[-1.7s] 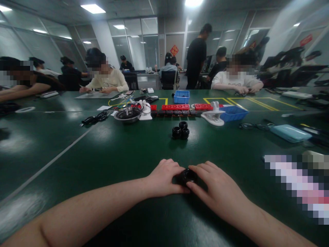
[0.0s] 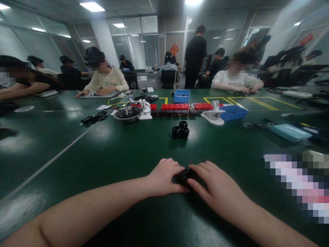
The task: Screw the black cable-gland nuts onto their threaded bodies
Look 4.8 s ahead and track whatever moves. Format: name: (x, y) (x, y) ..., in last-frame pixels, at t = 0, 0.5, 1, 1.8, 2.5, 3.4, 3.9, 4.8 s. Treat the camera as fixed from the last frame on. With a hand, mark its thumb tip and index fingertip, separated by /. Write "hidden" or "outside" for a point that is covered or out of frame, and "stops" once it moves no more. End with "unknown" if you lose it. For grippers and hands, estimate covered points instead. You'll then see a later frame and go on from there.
right hand: (191, 179)/(188, 172) (188, 179)/(186, 173) (180, 185)/(179, 178) (192, 171)/(198, 180) (189, 179)/(188, 172) (191, 180)/(190, 174) (190, 181)/(187, 172) (178, 211)/(179, 198)

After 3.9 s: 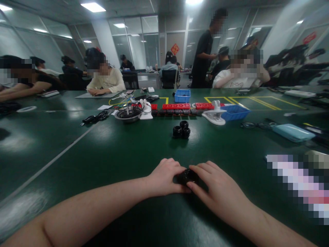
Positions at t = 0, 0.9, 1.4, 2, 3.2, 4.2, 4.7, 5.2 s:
black cable gland with nut: (186, 177) (185, 176) (188, 178) (187, 178) (183, 166) (176, 157) (180, 157) (177, 154)
left hand: (190, 192)/(183, 178) (187, 189)/(185, 180) (190, 192)/(185, 179) (190, 194)/(185, 177) (187, 179)/(182, 166) (179, 168)/(174, 158) (181, 166)/(177, 158) (181, 165)/(177, 157)
right hand: (191, 181)/(189, 172) (179, 212)/(180, 199) (189, 191)/(199, 202) (192, 172)/(191, 169) (195, 153)/(188, 154) (185, 138)/(181, 143) (186, 141)/(181, 142) (181, 151)/(178, 146)

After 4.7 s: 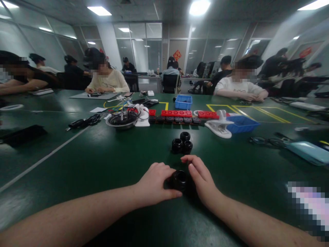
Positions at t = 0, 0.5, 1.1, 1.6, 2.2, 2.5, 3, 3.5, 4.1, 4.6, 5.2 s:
black cable gland with nut: (178, 181) (175, 178) (174, 179) (171, 183) (177, 178) (177, 182) (178, 183) (174, 182) stops
left hand: (180, 196)/(175, 181) (181, 194)/(175, 180) (180, 195)/(174, 180) (179, 193)/(171, 183) (176, 190)/(172, 182) (179, 197)/(175, 180) (179, 198)/(174, 182) (178, 196)/(172, 183) (177, 194)/(169, 184) (178, 195)/(170, 185) (179, 194)/(171, 184)
right hand: (188, 164)/(181, 162) (181, 178)/(178, 169) (180, 178)/(175, 171) (171, 203)/(167, 176) (178, 204)/(182, 203) (187, 174)/(181, 172) (182, 191)/(176, 167) (177, 186)/(173, 173) (175, 185)/(171, 173) (173, 194)/(171, 174) (174, 188)/(171, 175)

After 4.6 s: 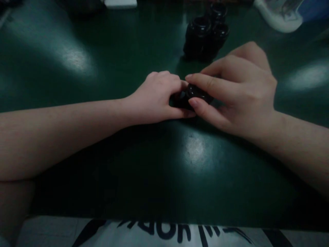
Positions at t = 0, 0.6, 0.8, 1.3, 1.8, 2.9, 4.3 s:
black cable gland with nut: (189, 97) (186, 95) (185, 94) (185, 95) (195, 91) (195, 92) (190, 106)
left hand: (190, 111)/(179, 101) (193, 109)/(180, 100) (193, 110)/(175, 102) (188, 108)/(177, 101) (192, 110)/(181, 101) (197, 110)/(178, 102) (192, 122)/(182, 109)
right hand: (189, 105)/(183, 79) (190, 97)/(185, 81) (191, 96)/(186, 79) (192, 103)/(183, 91) (211, 101)/(215, 117) (228, 43)/(203, 79) (210, 102)/(205, 80)

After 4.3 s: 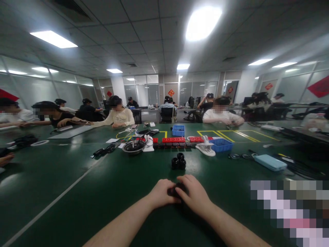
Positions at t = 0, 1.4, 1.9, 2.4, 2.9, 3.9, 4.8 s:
right hand: (179, 187)/(177, 180) (179, 186)/(178, 183) (179, 187)/(177, 184) (172, 199)/(170, 190) (179, 186)/(184, 198) (179, 187)/(177, 182) (178, 188)/(177, 183)

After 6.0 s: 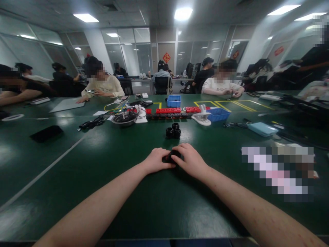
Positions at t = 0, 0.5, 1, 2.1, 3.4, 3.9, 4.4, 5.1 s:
right hand: (173, 156)/(172, 151) (172, 157)/(172, 151) (172, 157)/(171, 150) (178, 147)/(183, 154) (173, 157)/(173, 152) stops

